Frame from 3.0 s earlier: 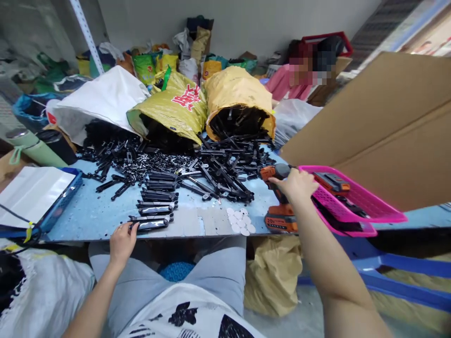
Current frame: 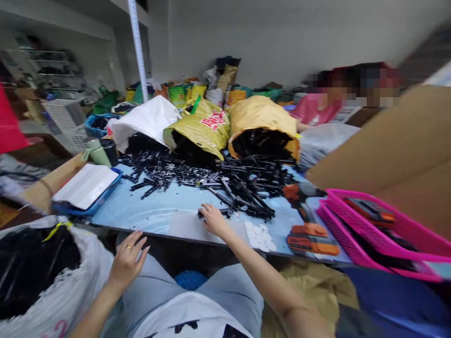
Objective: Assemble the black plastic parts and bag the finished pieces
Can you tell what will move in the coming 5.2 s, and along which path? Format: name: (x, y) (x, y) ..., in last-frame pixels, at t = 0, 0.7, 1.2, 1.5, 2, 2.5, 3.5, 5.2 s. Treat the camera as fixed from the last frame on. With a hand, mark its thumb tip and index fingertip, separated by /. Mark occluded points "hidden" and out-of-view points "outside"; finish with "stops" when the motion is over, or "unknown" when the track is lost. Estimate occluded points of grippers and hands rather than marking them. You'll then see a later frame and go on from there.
small hammer: (214, 214) (218, 196) stops
black plastic channel piece: hidden hidden hidden (192, 176) (194, 212) (203, 212) (202, 224) (195, 222)
short black ball-end link: hidden hidden hidden (145, 185) (156, 198) (174, 209) (192, 217) hidden
left hand: (145, 248)/(148, 240) (185, 196)/(186, 192) (158, 186)/(157, 183) (142, 187)/(140, 184) (160, 194)/(154, 195) (174, 209)/(172, 214) (193, 220)/(194, 214) (195, 226)/(195, 216)
right hand: (201, 222)/(196, 215) (234, 174)/(232, 168) unknown

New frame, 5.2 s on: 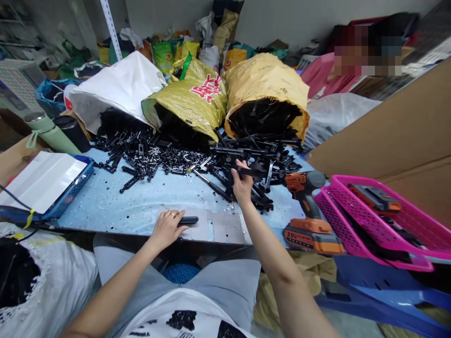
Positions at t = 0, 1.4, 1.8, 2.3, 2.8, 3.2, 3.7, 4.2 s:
short black ball-end link: hidden (170, 234) (173, 234) hidden hidden hidden hidden (181, 228)
long black plastic lever: (251, 173) (215, 221) (217, 222) (217, 221) (214, 220) (207, 231) (207, 224) (213, 219)
left hand: (184, 224)/(184, 212) (173, 224)/(171, 217) (175, 225)/(173, 217) (175, 221)/(174, 217) (192, 224)/(192, 217) (201, 232)/(196, 216) (203, 228)/(199, 215) (180, 160)/(179, 159)
right hand: (235, 170)/(235, 163) (219, 228)/(225, 224) (219, 227)/(224, 222) (222, 224)/(224, 220) (220, 224)/(222, 220) (205, 233)/(210, 229) (208, 225)/(212, 222) (196, 156)/(194, 155)

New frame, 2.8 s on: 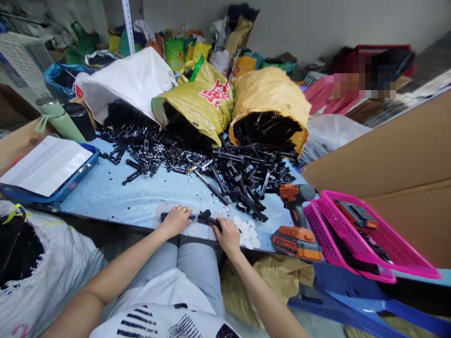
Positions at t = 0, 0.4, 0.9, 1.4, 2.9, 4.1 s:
black plastic channel piece: (178, 218) (176, 219) (178, 217) (184, 215) (190, 215) (190, 218)
long black plastic lever: (210, 221) (202, 230) (203, 224) (209, 220) (208, 217) (204, 223)
left hand: (190, 222)/(190, 216) (198, 231)/(194, 216) (200, 227)/(197, 214) (183, 161)/(183, 159) (193, 221)/(193, 208) (200, 228)/(196, 216)
right hand: (215, 225)/(218, 221) (202, 232)/(206, 228) (205, 225)/(209, 222) (199, 159)/(197, 157) (202, 222)/(202, 207) (206, 227)/(200, 216)

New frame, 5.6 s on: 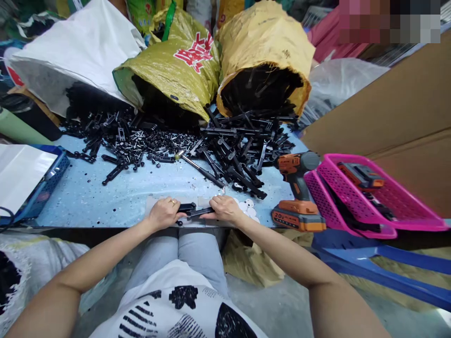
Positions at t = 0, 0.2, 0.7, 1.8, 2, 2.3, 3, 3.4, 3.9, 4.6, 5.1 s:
black plastic channel piece: (182, 207) (181, 216) (191, 243) (157, 168) stops
black plastic channel piece: hidden hidden hidden (184, 204) (194, 205) (190, 207) (189, 198) (186, 196) (178, 195) (173, 211) (166, 206)
short black ball-end link: hidden hidden hidden (78, 157) (76, 158) (154, 186) (158, 195) (167, 197) hidden hidden hidden
long black plastic lever: hidden hidden hidden hidden hidden hidden hidden hidden hidden (203, 171) (192, 215)
left hand: (186, 214)/(179, 208) (182, 210)/(176, 212) (168, 242)/(186, 214) (100, 148)/(96, 155) (96, 154)/(93, 147) (149, 190)/(150, 186) (164, 195)/(158, 195) (171, 197)/(175, 186) (170, 197)/(172, 186) (173, 214)/(184, 211) (181, 212)/(183, 202)
right hand: (202, 217)/(214, 207) (203, 227)/(214, 213) (189, 209)/(171, 200) (201, 206)/(197, 196) (214, 195)/(210, 186) (187, 191)/(201, 179) (190, 181)/(182, 178) (178, 197)/(175, 180) (174, 200)/(173, 183) (203, 178)/(209, 174) (192, 219)/(197, 214)

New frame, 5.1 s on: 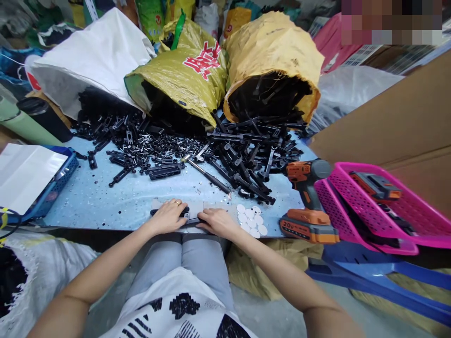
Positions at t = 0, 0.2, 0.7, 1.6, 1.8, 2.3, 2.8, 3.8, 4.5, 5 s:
black plastic channel piece: (171, 210) (170, 212) (168, 212) (181, 206) (181, 206) (181, 206) (181, 207) (180, 209) (179, 208) (184, 211)
short black ball-end link: hidden hidden hidden (174, 218) (174, 218) (174, 218) (173, 220) (176, 220) (174, 220) (177, 227)
long black plastic lever: (197, 221) (196, 219) (194, 215) (210, 210) (210, 210) (210, 210) (204, 213) (201, 214) (211, 213) (211, 213)
left hand: (186, 217)/(188, 207) (192, 228)/(186, 208) (187, 222)/(183, 207) (176, 149)/(180, 146) (179, 147)/(182, 148) (159, 187)/(161, 188) (165, 208)/(164, 207) (168, 211)/(167, 202) (166, 211)/(166, 203) (183, 218)/(185, 203)
right hand: (197, 225)/(202, 220) (198, 222)/(202, 217) (195, 220)/(199, 215) (204, 188)/(202, 183) (201, 153)/(199, 151) (195, 153)/(194, 150) (199, 202)/(198, 201) (198, 208)/(197, 203) (194, 225)/(197, 203) (195, 219)/(195, 202)

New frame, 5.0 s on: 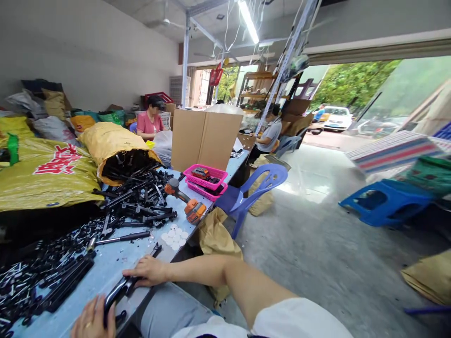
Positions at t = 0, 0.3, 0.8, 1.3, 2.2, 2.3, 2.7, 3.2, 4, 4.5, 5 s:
black plastic channel piece: (118, 293) (126, 290) (118, 287) (113, 287) (113, 290) (101, 292) (73, 291) stops
long black plastic lever: (144, 265) (148, 264) (136, 274) (130, 275) hidden hidden hidden hidden hidden hidden hidden
black plastic channel piece: hidden hidden hidden hidden hidden hidden (20, 253) (109, 274) (118, 274) (118, 291) (111, 301)
short black ball-end link: hidden hidden hidden hidden hidden hidden hidden outside (106, 295) hidden hidden
left hand: (119, 301)/(111, 284) (132, 290)/(121, 277) (117, 292)/(112, 291) (105, 281)/(100, 299) (119, 312)/(105, 283) (111, 297)/(99, 279) (8, 306)/outside outside (111, 287)/(109, 275) (100, 302)/(91, 290) (109, 306)/(113, 288)
right hand: (134, 287)/(124, 272) (136, 285)/(125, 275) (138, 283)/(143, 262) (129, 277)/(139, 262) (94, 274)/(85, 269) (76, 257)/(73, 255) (31, 253)/(26, 251) (122, 262)/(116, 259) (118, 283)/(107, 274) (108, 276)/(95, 270) (104, 235)/(99, 238)

